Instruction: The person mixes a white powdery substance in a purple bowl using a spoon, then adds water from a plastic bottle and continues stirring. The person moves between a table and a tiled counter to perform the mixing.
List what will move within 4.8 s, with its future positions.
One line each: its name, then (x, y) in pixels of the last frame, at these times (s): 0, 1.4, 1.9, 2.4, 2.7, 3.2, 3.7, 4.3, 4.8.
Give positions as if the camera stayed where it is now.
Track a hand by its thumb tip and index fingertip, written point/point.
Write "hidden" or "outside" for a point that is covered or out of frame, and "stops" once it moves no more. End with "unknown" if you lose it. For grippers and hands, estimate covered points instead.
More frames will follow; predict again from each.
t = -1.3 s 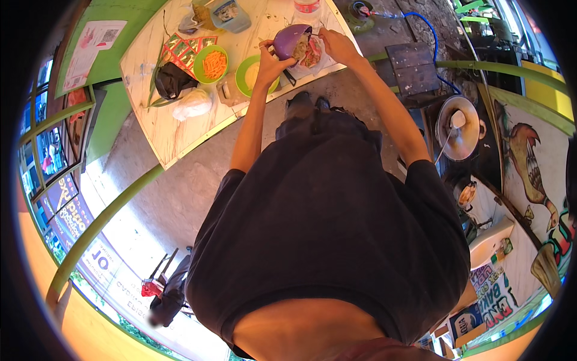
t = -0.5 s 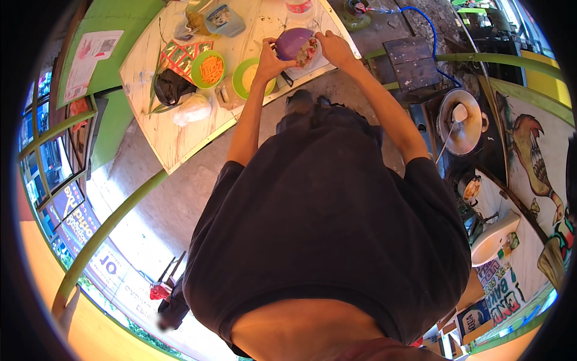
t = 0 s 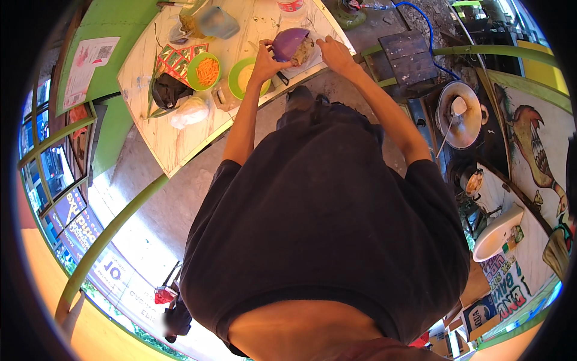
purple bowl: (291, 45) (283, 39) (283, 39) (278, 38) (278, 37) (280, 35) (281, 36) (283, 38) (285, 44)
metal spoon: (313, 42) (300, 42) (307, 48) (291, 62) (294, 60) (298, 57) (296, 61) (291, 67) (310, 66)
left hand: (292, 63)/(273, 42) (288, 56)/(267, 40) (287, 56)/(266, 42) (282, 55)/(261, 44) (282, 54)/(261, 43) (280, 53)/(264, 42) (279, 53)/(264, 43) (282, 55)/(266, 44) (287, 56)/(268, 46)
right hand: (325, 50)/(320, 43) (307, 52)/(305, 47) (318, 56)/(316, 51) (300, 67)/(296, 68) (306, 68)/(303, 65) (307, 66)/(304, 66) (304, 69)/(302, 69) (300, 73)/(297, 75) (319, 72)/(320, 71)

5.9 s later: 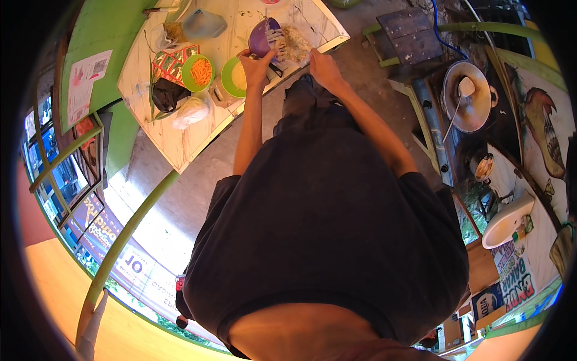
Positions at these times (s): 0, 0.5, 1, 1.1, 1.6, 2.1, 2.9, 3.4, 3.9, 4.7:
purple bowl: (266, 38) (264, 40) (264, 41) (265, 39) (264, 41) (269, 39) (270, 45) (270, 46) (269, 42) (280, 46)
metal spoon: (303, 55) (285, 62) (295, 46) (297, 45) (301, 48) (295, 47) (294, 50) (302, 51) (297, 42) (298, 46)
left hand: (276, 49)/(252, 50) (272, 52)/(250, 53) (274, 55)/(252, 56) (275, 53)/(252, 54) (275, 54)/(252, 54) (275, 50)/(254, 52) (275, 52)/(258, 54) (275, 53)/(258, 56) (275, 50)/(256, 55) (283, 53)/(266, 55)
right hand: (311, 57)/(312, 57) (295, 66)/(294, 65) (310, 56)/(310, 54) (310, 55)/(309, 52) (312, 56)/(313, 55) (306, 55)/(308, 53) (310, 62)/(307, 56) (313, 62)/(314, 57) (310, 50)/(310, 48) (311, 59)/(311, 54)

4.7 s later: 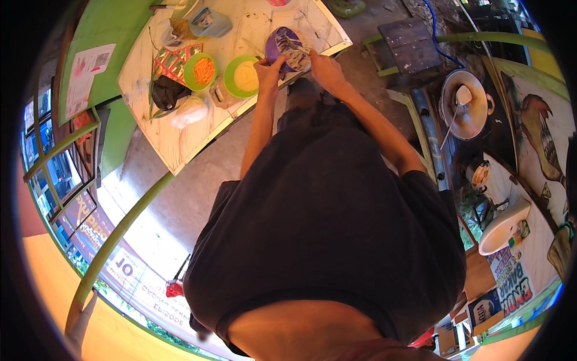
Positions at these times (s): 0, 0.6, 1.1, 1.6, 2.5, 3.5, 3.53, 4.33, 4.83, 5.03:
purple bowl: (284, 49) (282, 50) (282, 49) (271, 46) (274, 41) (288, 38) (288, 39) (275, 41) stops
metal spoon: (302, 51) (303, 50) (299, 50) (305, 53) (284, 57) (293, 63) (294, 62) (294, 51) (291, 46) (279, 48)
left hand: (287, 56)/(270, 58) (289, 59)/(265, 60) (282, 56)/(273, 60) (276, 55)/(258, 59) (252, 50)/(266, 42) (262, 46)/(276, 41) (262, 46)/(276, 41) (254, 48)/(263, 45) (264, 52)/(265, 47) (264, 52)/(265, 46)
right hand: (315, 63)/(314, 59) (313, 58)/(315, 59) (313, 63)/(312, 58) (313, 61)/(315, 60) (294, 62)/(296, 68) (305, 66)/(304, 67) (304, 66)/(304, 66) (303, 58)/(308, 59) (294, 53)/(300, 55) (288, 53)/(294, 55)

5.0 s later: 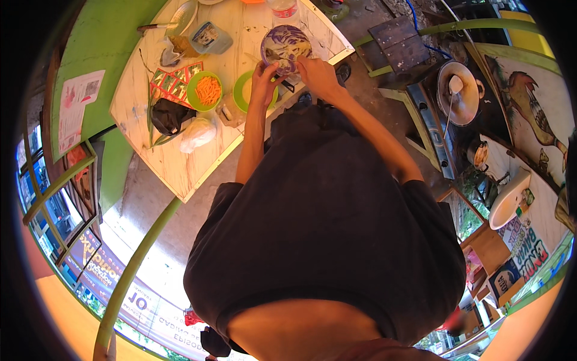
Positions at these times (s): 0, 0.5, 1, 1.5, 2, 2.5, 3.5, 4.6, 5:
purple bowl: (286, 50) (283, 50) (281, 52) (286, 52) (279, 57) (270, 57) (269, 61) (313, 57) (295, 85)
metal spoon: (289, 60) (301, 53) (300, 59) (302, 60) (306, 63) (314, 61) (312, 68) (326, 61) (301, 67)
left hand: (275, 64)/(272, 59) (275, 64)/(270, 57) (277, 67)/(268, 61) (285, 68)/(269, 62) (284, 68)/(264, 67) (277, 68)/(256, 70) (251, 79)/(259, 67) (299, 74)/(295, 60) (287, 105)/(276, 88)
right hand: (299, 64)/(305, 66) (305, 60)/(310, 60) (308, 66)/(314, 67) (310, 68)/(313, 69) (316, 72)/(318, 74) (321, 67)/(323, 71) (321, 72)/(320, 69) (330, 64)/(334, 68) (314, 76)/(318, 80)

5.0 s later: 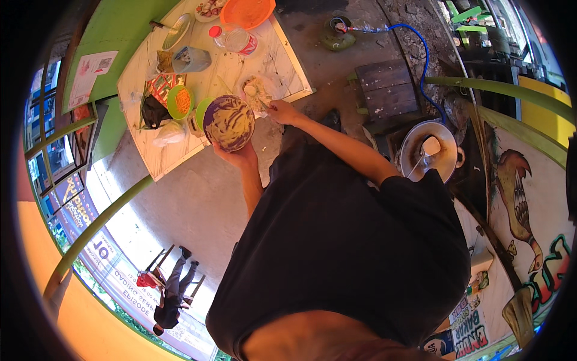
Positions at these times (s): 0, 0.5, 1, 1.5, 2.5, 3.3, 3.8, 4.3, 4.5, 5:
purple bowl: (229, 123) (306, 64) (355, 26) outside outside hidden hidden hidden hidden hidden
metal spoon: (259, 99) (354, 53) (364, 27) outside outside hidden hidden hidden hidden hidden
left hand: (213, 141)/(216, 122) (280, 71)/(286, 65) (327, 19)/(339, 21) outside outside unknown
right hand: (267, 110)/(272, 114) (365, 81)/(366, 92) (383, 36)/(377, 41) outside outside unknown

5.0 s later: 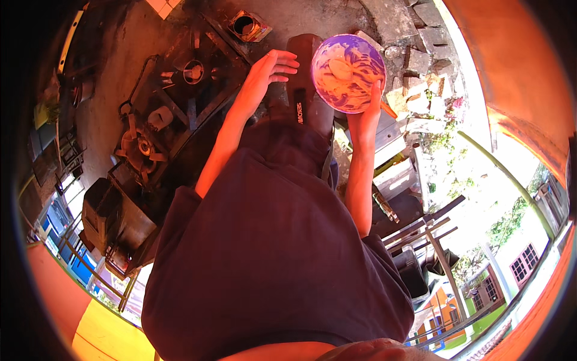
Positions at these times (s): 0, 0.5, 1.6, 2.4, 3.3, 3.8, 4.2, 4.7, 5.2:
purple bowl: (348, 73) (316, 13) outside outside hidden hidden hidden hidden hidden
metal spoon: (360, 87) (335, 13) outside hidden hidden hidden hidden hidden hidden
left hand: (274, 53)/(294, 60) (263, 1)/(283, 9) outside (140, 8)/(149, 8) unknown
right hand: (379, 86)/(365, 72) (343, 1)/(337, 9) unknown

